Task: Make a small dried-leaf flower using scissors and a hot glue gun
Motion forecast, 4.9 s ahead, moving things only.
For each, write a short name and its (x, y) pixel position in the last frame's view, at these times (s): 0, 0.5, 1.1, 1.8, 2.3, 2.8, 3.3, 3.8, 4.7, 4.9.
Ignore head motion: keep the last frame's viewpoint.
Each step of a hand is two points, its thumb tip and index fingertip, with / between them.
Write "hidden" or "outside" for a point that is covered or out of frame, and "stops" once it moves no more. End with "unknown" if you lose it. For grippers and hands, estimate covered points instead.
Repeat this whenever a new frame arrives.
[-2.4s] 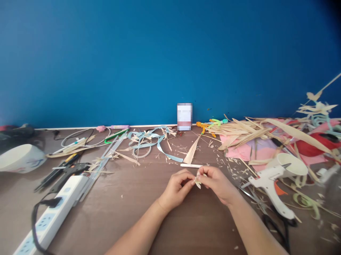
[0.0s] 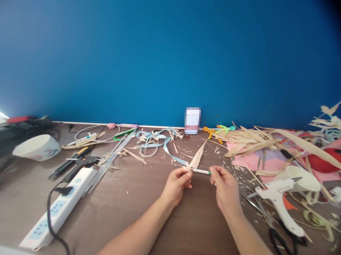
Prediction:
small dried-leaf flower: (188, 169) (193, 174) (194, 179) (194, 179) (191, 170) (193, 172) (189, 170) (192, 169) (194, 174) (195, 174)
left hand: (193, 174)/(192, 173) (195, 179)/(194, 179) (198, 187)/(199, 180) (197, 184)/(198, 183) (196, 177)/(196, 177) (197, 178)/(193, 179) (192, 174)/(191, 174) (193, 175)/(194, 174) (195, 178)/(196, 179) (196, 179)/(197, 180)
right hand: (211, 168)/(209, 172) (196, 177)/(196, 183) (196, 182)/(198, 188) (195, 182)/(196, 186) (200, 175)/(199, 164) (202, 174)/(202, 172) (200, 177)/(197, 178) (199, 175)/(200, 177) (199, 179)/(196, 180) (199, 178)/(196, 179)

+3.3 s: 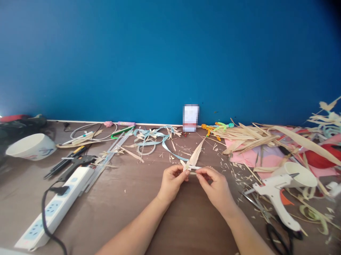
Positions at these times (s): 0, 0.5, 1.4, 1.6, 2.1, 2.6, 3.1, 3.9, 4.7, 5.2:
small dried-leaf flower: (186, 167) (190, 167) (192, 172) (193, 171) (193, 172) (189, 169) stops
white hot glue gun: (274, 190) (274, 190) (274, 190) (274, 190) (274, 190) (274, 190) (273, 189) (241, 196) (209, 204) (209, 206)
left hand: (190, 171)/(189, 172) (191, 172)/(192, 172) (193, 176)/(194, 176) (194, 176)/(195, 178) (196, 177)/(195, 179) (194, 177)/(194, 175) (195, 177)/(193, 175) (191, 172)/(190, 173) stops
right hand: (198, 174)/(195, 175) (197, 173)/(198, 175) (196, 176)/(194, 178) (197, 176)/(194, 177) (198, 177)/(194, 177) (235, 186)/(230, 183) (269, 199)/(285, 193) (236, 211)/(233, 193) (205, 215)/(208, 212) (205, 219)/(212, 219)

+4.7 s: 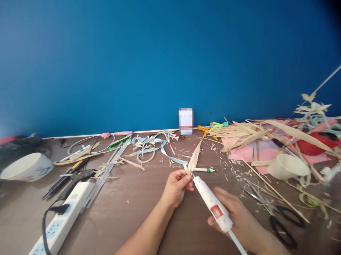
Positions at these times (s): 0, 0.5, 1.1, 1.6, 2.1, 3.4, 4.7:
white hot glue gun: (212, 203) (212, 205) (214, 202) (213, 208) (214, 212) (214, 214) (217, 215)
left hand: (192, 175)/(192, 177) (192, 176)/(191, 177) (192, 177)/(193, 179) (193, 177)/(192, 180) (193, 179)/(193, 181) (193, 179)/(193, 182) (194, 182)/(194, 184)
right hand: (209, 215)/(211, 211) (209, 218)/(216, 217) (212, 216)/(215, 215) (214, 217)/(219, 218) (232, 212)/(212, 200) (233, 211)/(212, 199) (233, 215)/(214, 201)

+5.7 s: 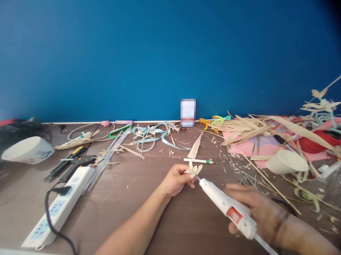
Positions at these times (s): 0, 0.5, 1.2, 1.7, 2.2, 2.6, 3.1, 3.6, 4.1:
white hot glue gun: (227, 206) (232, 208) (232, 207) (230, 208) (254, 177) (270, 172) stops
left hand: (195, 176)/(195, 178) (197, 178)/(196, 179) (197, 179)/(196, 180) (197, 179)/(196, 180) (195, 171)/(194, 173) (195, 171)/(194, 173) (195, 171)/(194, 173) (194, 169)/(193, 170) (194, 170)/(194, 169)
right hand: (229, 222)/(234, 217) (233, 227)/(242, 224) (230, 224)/(243, 224) (232, 225)/(240, 222) (259, 189)/(263, 181) (268, 181)/(278, 177) (280, 186)/(298, 175) (199, 169)/(196, 170) (198, 170)/(196, 172)

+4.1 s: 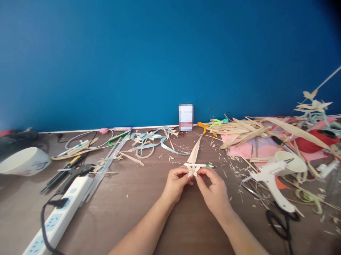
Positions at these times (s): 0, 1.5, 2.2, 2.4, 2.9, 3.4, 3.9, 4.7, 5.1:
left hand: (194, 175)/(194, 174) (193, 174)/(198, 175) (193, 173)/(197, 175) (193, 173)/(196, 173) (191, 174)/(195, 175) (189, 171)/(192, 173) (189, 174)/(194, 175) (189, 170)/(192, 173) (193, 172)/(195, 174)
right hand: (198, 175)/(196, 177) (197, 176)/(193, 177) (198, 173)/(195, 173) (198, 174)/(195, 173) (197, 177)/(192, 174) (196, 177)/(191, 171) (198, 179)/(192, 175) (197, 178)/(191, 170) (199, 172)/(196, 170)

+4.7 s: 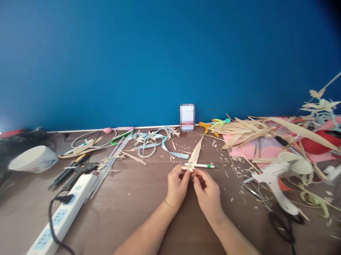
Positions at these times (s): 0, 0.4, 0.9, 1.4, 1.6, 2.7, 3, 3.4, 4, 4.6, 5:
small dried-leaf flower: (190, 168) (192, 168) (190, 167) (190, 168) (191, 169) (198, 177) (199, 179) (199, 178) (196, 175) (177, 159) (179, 161)
left hand: (189, 170)/(192, 172) (193, 172)/(195, 173) (194, 171)/(195, 173) (193, 172)/(195, 172) (192, 172)/(194, 172) (195, 176)/(198, 180) (197, 178)/(200, 182) (196, 177)/(199, 179) (193, 175)/(196, 176) (182, 162)/(183, 165) (184, 163)/(185, 166)
right hand: (197, 178)/(192, 170) (199, 172)/(196, 170) (197, 173)/(193, 170) (197, 175)/(193, 172) (197, 176)/(193, 172) (201, 171)/(200, 171) (200, 172)/(202, 179) (203, 169)/(203, 179) (195, 176)/(195, 184) (195, 175)/(195, 183) (191, 177)/(192, 183)

